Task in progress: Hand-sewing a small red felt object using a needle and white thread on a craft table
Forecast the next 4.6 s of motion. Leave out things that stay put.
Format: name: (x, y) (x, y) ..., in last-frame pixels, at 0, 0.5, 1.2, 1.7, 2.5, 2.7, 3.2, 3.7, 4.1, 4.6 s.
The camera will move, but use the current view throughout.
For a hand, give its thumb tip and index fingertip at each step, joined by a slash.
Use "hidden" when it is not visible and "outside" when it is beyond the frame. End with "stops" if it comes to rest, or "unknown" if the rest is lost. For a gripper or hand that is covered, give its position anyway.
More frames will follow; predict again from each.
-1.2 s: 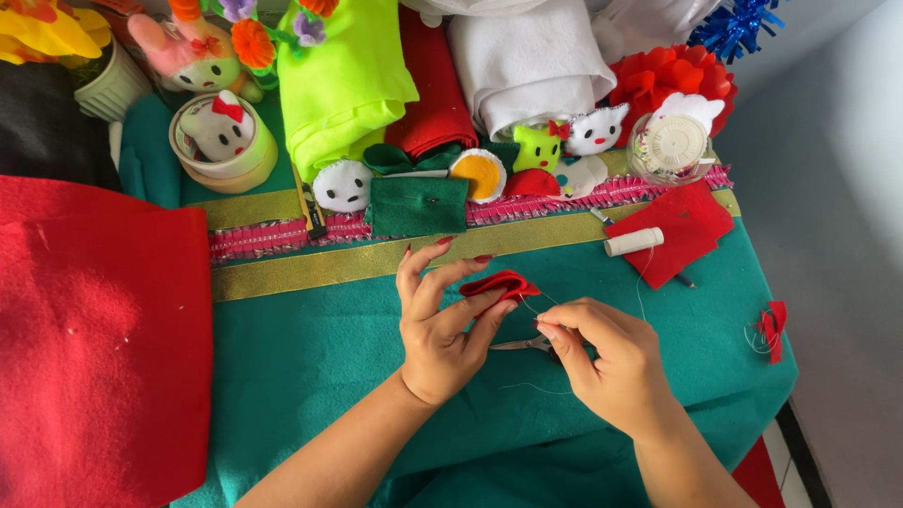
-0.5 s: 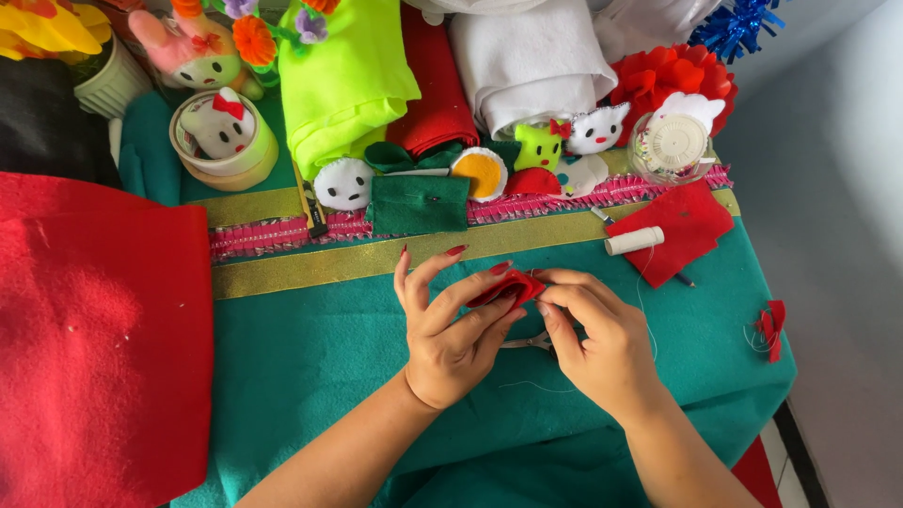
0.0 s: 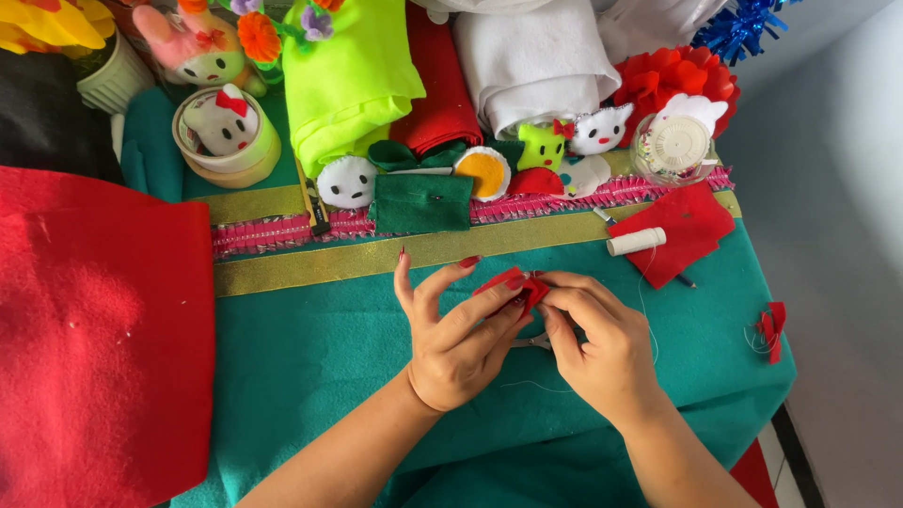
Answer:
small folded red felt piece: (519, 289) (510, 288) (516, 290) (516, 300) (525, 307) stops
sewing needle with white thread: (538, 286) (549, 291) hidden hidden (563, 293) (562, 291) (560, 304) (611, 299) (584, 304) (562, 285)
left hand: (527, 312)/(524, 314) (514, 320)/(531, 318) (517, 312)/(524, 305) (529, 319)/(529, 310) (537, 314)/(530, 320) (536, 317)/(528, 319) (539, 319)/(531, 325) (531, 319)/(532, 318) (540, 326)/(527, 317) (535, 311)/(530, 311)
right hand: (540, 304)/(540, 304) (547, 309)/(548, 309) (545, 314)/(545, 311) (546, 313)/(544, 301) (590, 281)/(581, 301) (594, 277)/(580, 286) (583, 287)/(577, 289) (673, 274)/(672, 272) (637, 307)/(631, 301) (581, 290)/(561, 307)

